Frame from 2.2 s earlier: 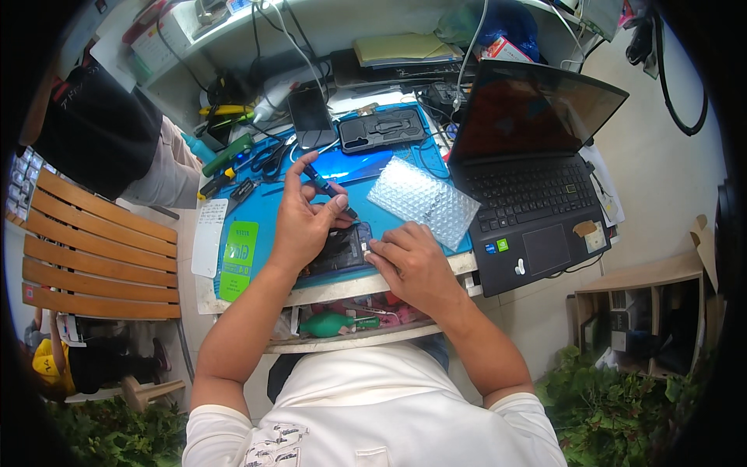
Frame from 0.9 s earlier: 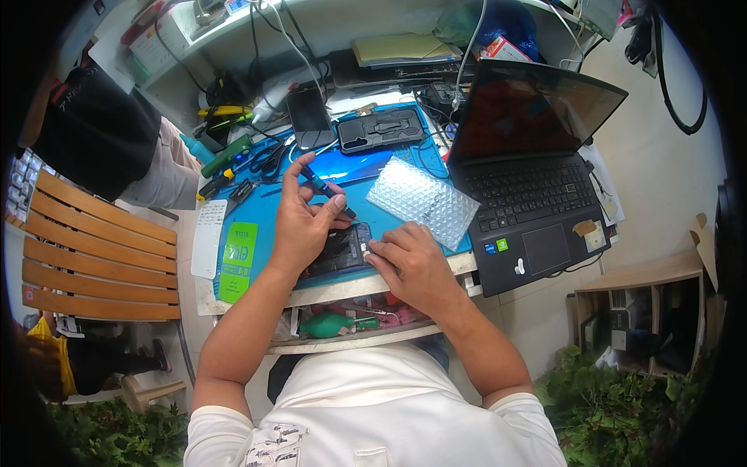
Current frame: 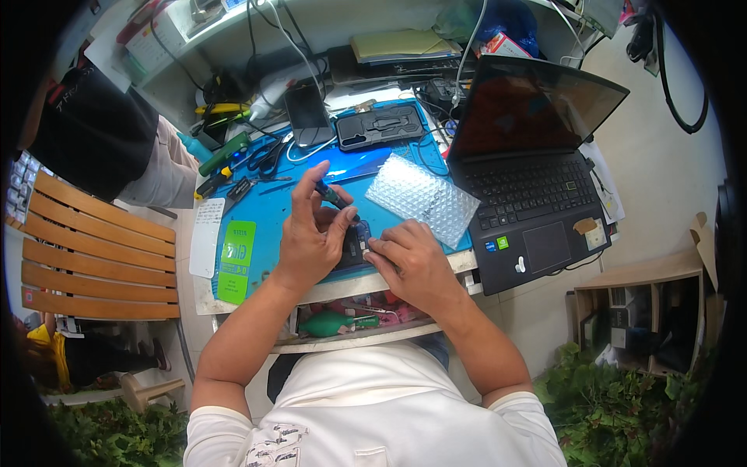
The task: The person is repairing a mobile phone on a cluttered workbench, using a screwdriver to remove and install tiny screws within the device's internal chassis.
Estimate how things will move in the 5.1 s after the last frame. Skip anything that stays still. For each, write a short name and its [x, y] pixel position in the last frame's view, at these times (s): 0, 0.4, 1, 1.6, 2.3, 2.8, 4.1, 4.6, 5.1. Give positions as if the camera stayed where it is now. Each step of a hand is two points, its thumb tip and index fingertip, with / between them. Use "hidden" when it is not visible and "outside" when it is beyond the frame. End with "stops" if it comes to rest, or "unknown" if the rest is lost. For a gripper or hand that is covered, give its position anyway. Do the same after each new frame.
blue and black precision screwdriver: [335, 200] [335, 200] [352, 226] [356, 215] [360, 212] [357, 202] [308, 185] [304, 184] [322, 186]
left hand: [350, 213]/[321, 164] [351, 214]/[321, 166] [373, 226]/[365, 193] [369, 224]/[377, 207] [365, 222]/[378, 214] [354, 207]/[367, 196] [330, 198]/[294, 140] [324, 192]/[283, 136] [344, 189]/[310, 151]

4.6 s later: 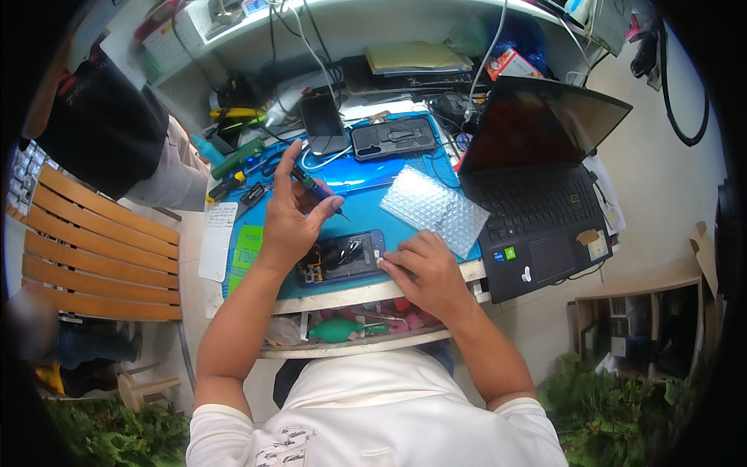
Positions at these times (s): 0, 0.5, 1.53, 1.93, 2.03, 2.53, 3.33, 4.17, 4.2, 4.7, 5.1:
blue and black precision screwdriver: [320, 193] [336, 194] [337, 194] [337, 193] [338, 194] [347, 204] [339, 196] [357, 221] [360, 221] stops
left hand: [339, 201]/[300, 144] [359, 198]/[324, 159] unknown

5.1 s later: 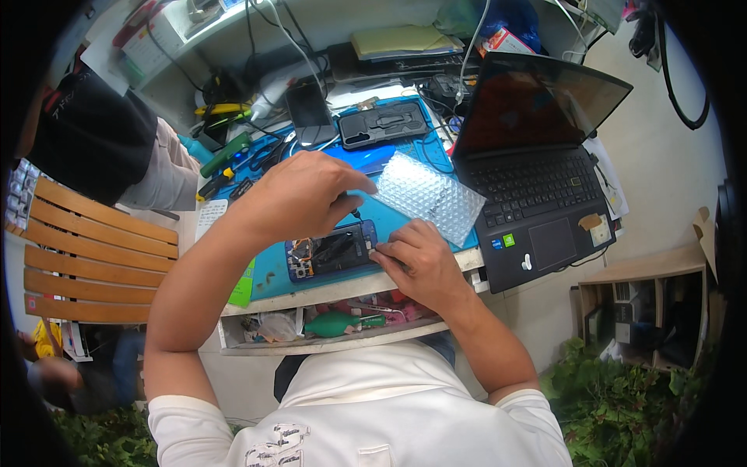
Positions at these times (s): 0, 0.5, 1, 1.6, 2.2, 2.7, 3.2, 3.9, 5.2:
blue and black precision screwdriver: [353, 208] [351, 203] [331, 191] [307, 179] [331, 183] [342, 185] [342, 185] [355, 216] [358, 227]
left hand: [354, 210]/[373, 192] [356, 207]/[378, 191] [345, 203]/[363, 155] [326, 192]/[284, 135] [355, 196]/[319, 140] [366, 198]/[334, 147] [366, 199]/[334, 148] [361, 225]/[377, 209] [366, 222]/[394, 208]

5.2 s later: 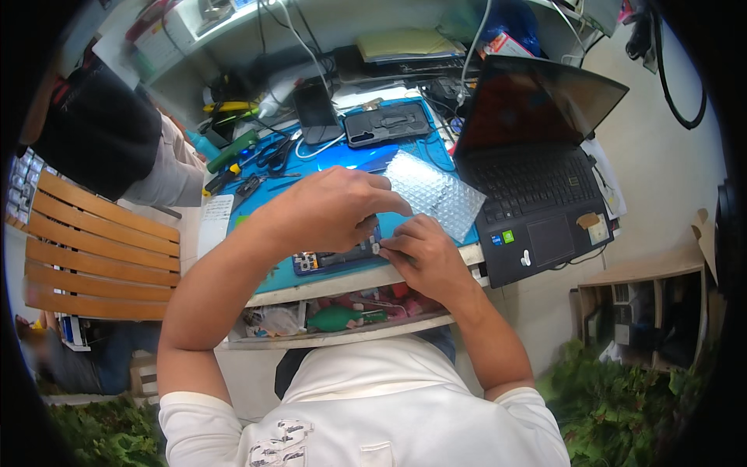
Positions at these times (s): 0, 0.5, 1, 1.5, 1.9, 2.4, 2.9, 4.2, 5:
blue and black precision screwdriver: [364, 222] [252, 227] [288, 175] [289, 173] [313, 170] [323, 171] [317, 173] [343, 195] [332, 195]
left hand: [372, 217]/[399, 205] [262, 239]/[252, 192] [302, 187]/[279, 143] [301, 183]/[278, 140] [324, 184]/[304, 136] [334, 185]/[321, 136] [331, 187]/[313, 138] [353, 204]/[329, 156] [340, 197]/[313, 154]
right hand: [386, 255]/[386, 247] [389, 255]/[390, 248] [389, 254]/[390, 247] [390, 256]/[390, 248] [386, 241]/[387, 233] [352, 209]/[354, 202] [361, 203]/[364, 203] [388, 263]/[390, 249] [384, 260]/[381, 245]

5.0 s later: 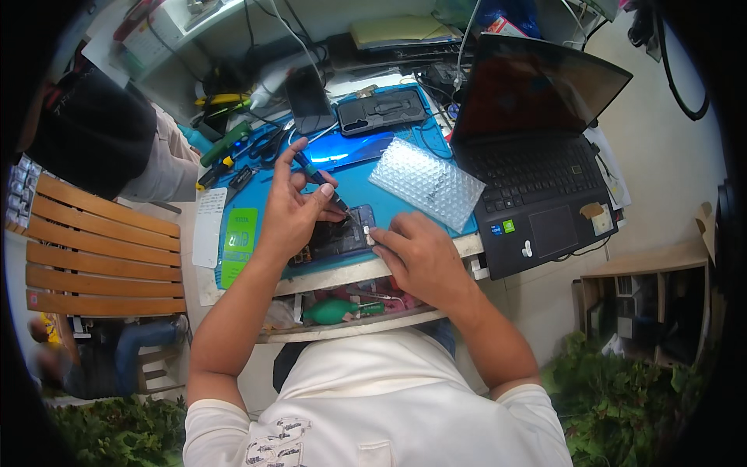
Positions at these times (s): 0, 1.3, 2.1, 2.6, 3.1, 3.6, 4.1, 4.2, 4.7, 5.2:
blue and black precision screwdriver: [323, 184] [327, 184] [326, 185] [346, 206] [351, 212] [337, 195] [328, 199] [328, 199] [335, 199] [348, 199]
left hand: [331, 187]/[304, 143] [337, 183]/[309, 146] [339, 189]/[308, 147] [358, 216]/[354, 179] [350, 215]/[368, 196] [351, 209]/[354, 157] [348, 212]/[321, 158] [350, 211]/[324, 158] [357, 213]/[340, 165] [348, 213]/[367, 163]

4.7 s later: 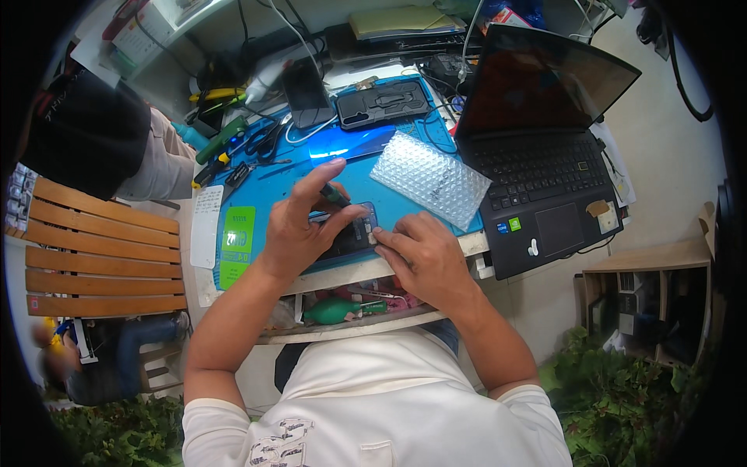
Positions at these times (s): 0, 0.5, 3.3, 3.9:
blue and black precision screwdriver: [336, 196] [350, 197] [333, 193] [328, 217]
left hand: [359, 210]/[341, 160] [349, 211]/[369, 159] [355, 209]/[332, 149] [356, 224]/[312, 173]

